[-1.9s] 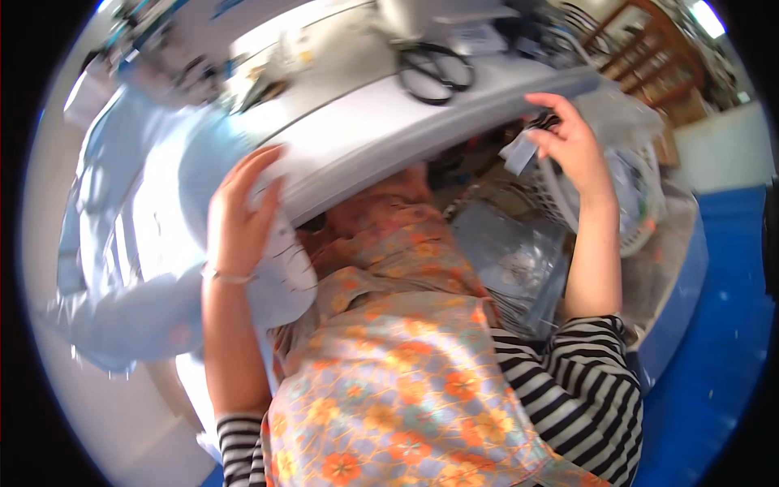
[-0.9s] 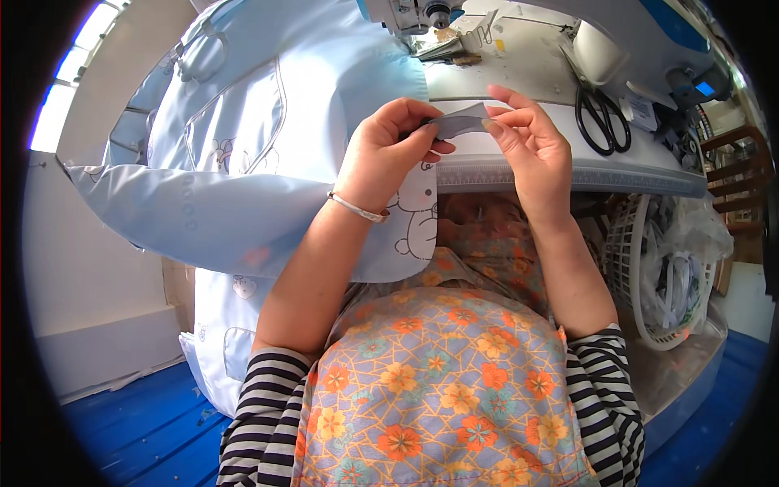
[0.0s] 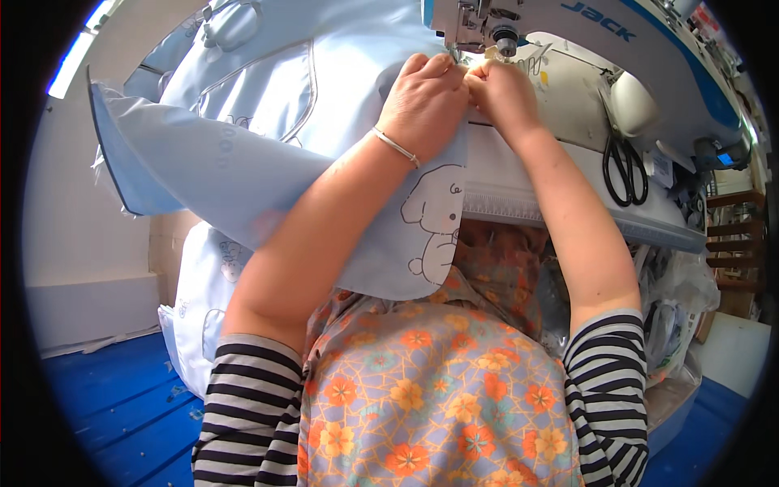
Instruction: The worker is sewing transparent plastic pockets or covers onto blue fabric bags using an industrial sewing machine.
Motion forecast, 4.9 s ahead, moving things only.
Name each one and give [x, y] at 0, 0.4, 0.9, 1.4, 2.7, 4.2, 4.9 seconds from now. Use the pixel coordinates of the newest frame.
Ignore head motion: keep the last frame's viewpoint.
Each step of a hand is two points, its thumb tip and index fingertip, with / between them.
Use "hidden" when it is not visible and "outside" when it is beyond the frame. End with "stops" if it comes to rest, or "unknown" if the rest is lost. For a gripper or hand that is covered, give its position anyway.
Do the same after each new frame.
light blue fabric cover with clear plastic panel: [310, 134] [312, 126] [326, 114] [333, 99] [318, 118] [298, 92] [294, 69]
short grey fabric strip: hidden hidden hidden hidden [419, 65] [412, 6] [412, 6]
left hand: [452, 95]/[461, 87] [445, 103]/[457, 87] [446, 100]/[456, 83] [440, 95]/[446, 86] [433, 92]/[438, 90] [319, 193]/[339, 153] [323, 137]/[346, 109]
right hand: [463, 83]/[471, 89] [475, 90]/[468, 80] [514, 71]/[513, 61] [601, 138]/[603, 134] [476, 104]/[469, 95] [479, 122]/[461, 105] [465, 118]/[451, 96]

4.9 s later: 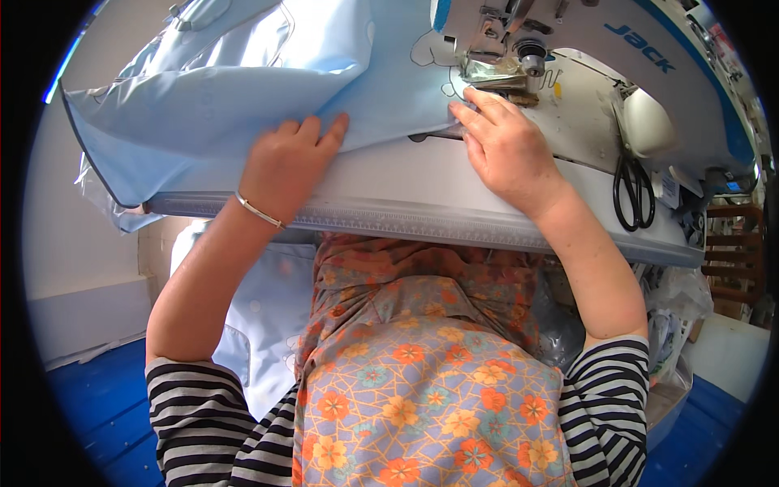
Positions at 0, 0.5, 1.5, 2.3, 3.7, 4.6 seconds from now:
light blue fabric cover with clear plastic panel: [280, 79] [293, 118] [299, 146] [305, 115] [246, 117] [238, 105]
left hand: [314, 151]/[340, 119] [399, 228]/[401, 192] [412, 326]/[409, 321] [318, 226]/[297, 227] [346, 248]/[353, 212] [342, 369]/[363, 335]
right hand: [473, 133]/[458, 107] [473, 134]/[459, 104] [473, 142]/[460, 128] [470, 180]/[449, 167] [355, 186]/[345, 168] [401, 323]/[397, 317]

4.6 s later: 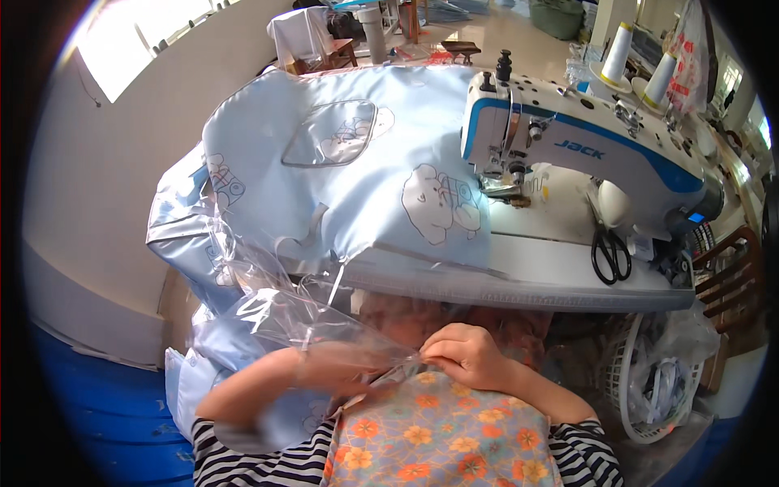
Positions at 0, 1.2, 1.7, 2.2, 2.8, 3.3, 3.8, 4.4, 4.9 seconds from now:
light blue fabric cover with clear plastic panel: [335, 189] [351, 181] [351, 182] [348, 182] [339, 183] [321, 219] [358, 213] [296, 218] [310, 241]
left hand: [380, 394]/[400, 370] [464, 217]/[479, 208] [468, 206]/[479, 196] [469, 211]/[484, 200] [459, 209]/[462, 208] [461, 191]/[466, 191] [341, 188]/[338, 163] [199, 285]/[207, 291] [121, 253]/[124, 245]
right hand: [431, 360]/[429, 355] [430, 300]/[428, 295] [454, 277]/[450, 268] [468, 268]/[464, 261] [475, 249]/[471, 244] [484, 217]/[482, 215] [429, 211]/[424, 207] [342, 274]/[332, 267] [465, 369]/[468, 358]

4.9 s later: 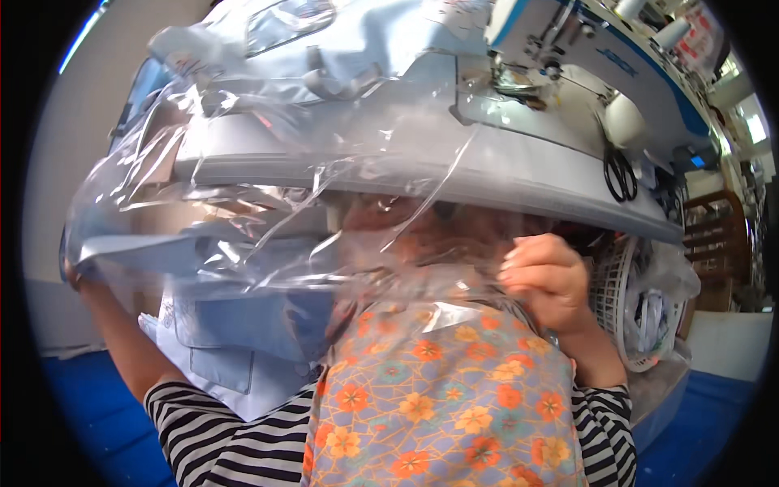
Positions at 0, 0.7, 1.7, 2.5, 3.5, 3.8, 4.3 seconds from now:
light blue fabric cover with clear plastic panel: [280, 152] [259, 159] [250, 169] [246, 144] [281, 145] [287, 134] [298, 122]
left hand: [72, 234]/[74, 224] [55, 272]/[57, 260] unknown
right hand: [504, 292]/[506, 280] [517, 246]/[493, 209] [477, 236]/[476, 233] [466, 252]/[465, 236] [420, 252]/[409, 248] [423, 242]/[408, 235] [434, 235]/[420, 224]

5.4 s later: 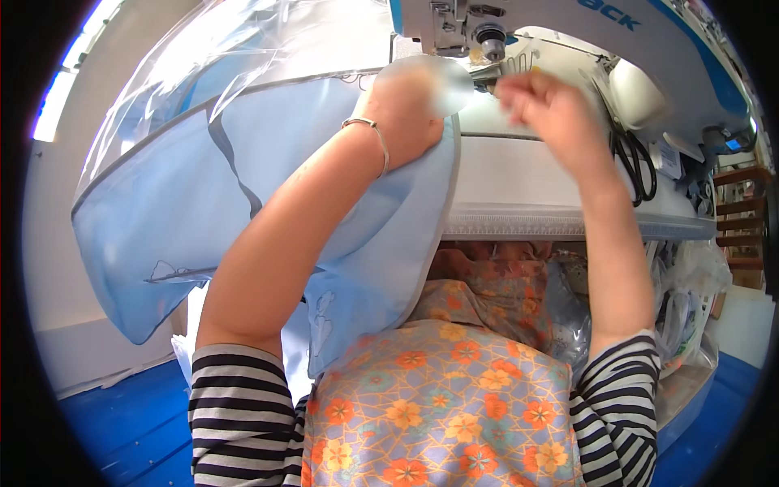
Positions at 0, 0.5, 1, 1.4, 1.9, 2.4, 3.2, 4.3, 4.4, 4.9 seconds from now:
light blue fabric cover with clear plastic panel: [250, 164] [249, 166] [230, 179] [227, 178] [236, 171] [223, 198] [226, 193] [176, 214] [174, 216] [170, 219]
black-handled scissors: [633, 156] [633, 156] [626, 148] [485, 155] [426, 121] [498, 173] [495, 158] [426, 144] [429, 142] [475, 140]
left hand: [435, 112]/[430, 82] [440, 128]/[426, 88] [405, 88]/[430, 72] [392, 95]/[412, 76] [394, 97]/[410, 80] [409, 140]/[404, 133] [409, 154]/[409, 129] [294, 117]/[306, 43] [294, 123]/[306, 49] [320, 144]/[314, 68]
right hand: [505, 103]/[500, 103] [527, 72]/[526, 63] [638, 176]/[641, 140] [524, 126]/[477, 153] [451, 93]/[423, 120] [509, 198]/[506, 146] [520, 178]/[499, 137] [442, 191]/[442, 125] [436, 184]/[438, 119] [469, 183]/[489, 126]

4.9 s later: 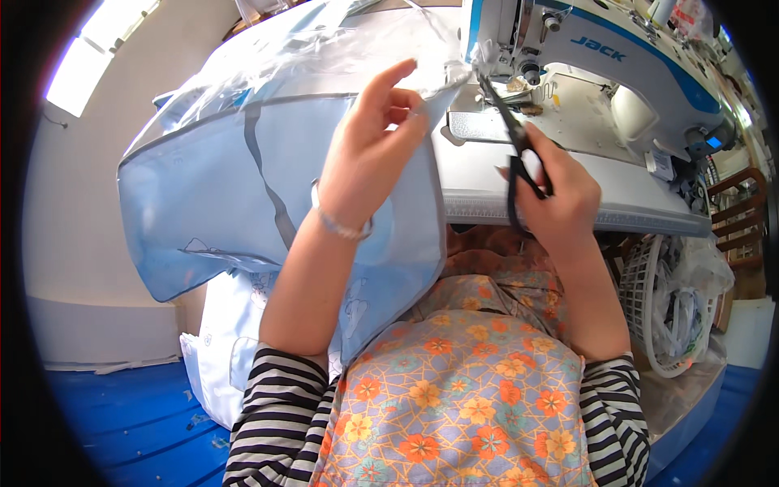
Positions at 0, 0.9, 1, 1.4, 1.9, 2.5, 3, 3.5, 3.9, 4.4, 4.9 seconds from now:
light blue fabric cover with clear plastic panel: [268, 164] [281, 122] [298, 93] [350, 33] hidden hidden hidden hidden hidden hidden hidden
black-handled scissors: [517, 140] [633, 178] [633, 178] [633, 178] [633, 178] [633, 178] [633, 178] hidden hidden hidden hidden
light blue fabric cover with window pocket: [229, 338] [229, 338] [229, 338] [229, 338] [287, 345] [280, 344] [243, 353] [267, 364] [269, 363] [270, 366] [273, 351]
left hand: [421, 123]/[419, 72] [186, 7]/[189, 3] outside [284, 32]/[282, 6] [374, 319]/[360, 304] [344, 316]/[345, 317] [210, 348]/[215, 333] [250, 333]/[259, 320] [262, 326]/[272, 313] [261, 333]/[266, 319] [260, 345]/[266, 328]
right hand: [513, 172]/[530, 127] [362, 218]/[356, 209] [318, 193]/[321, 189] [372, 28]/outside [413, 141]/[398, 118] [446, 165]/[433, 154] [436, 174]/[424, 166] [458, 215]/[395, 207] [449, 216]/[381, 206] [444, 218]/[376, 208] [433, 217]/[392, 201]

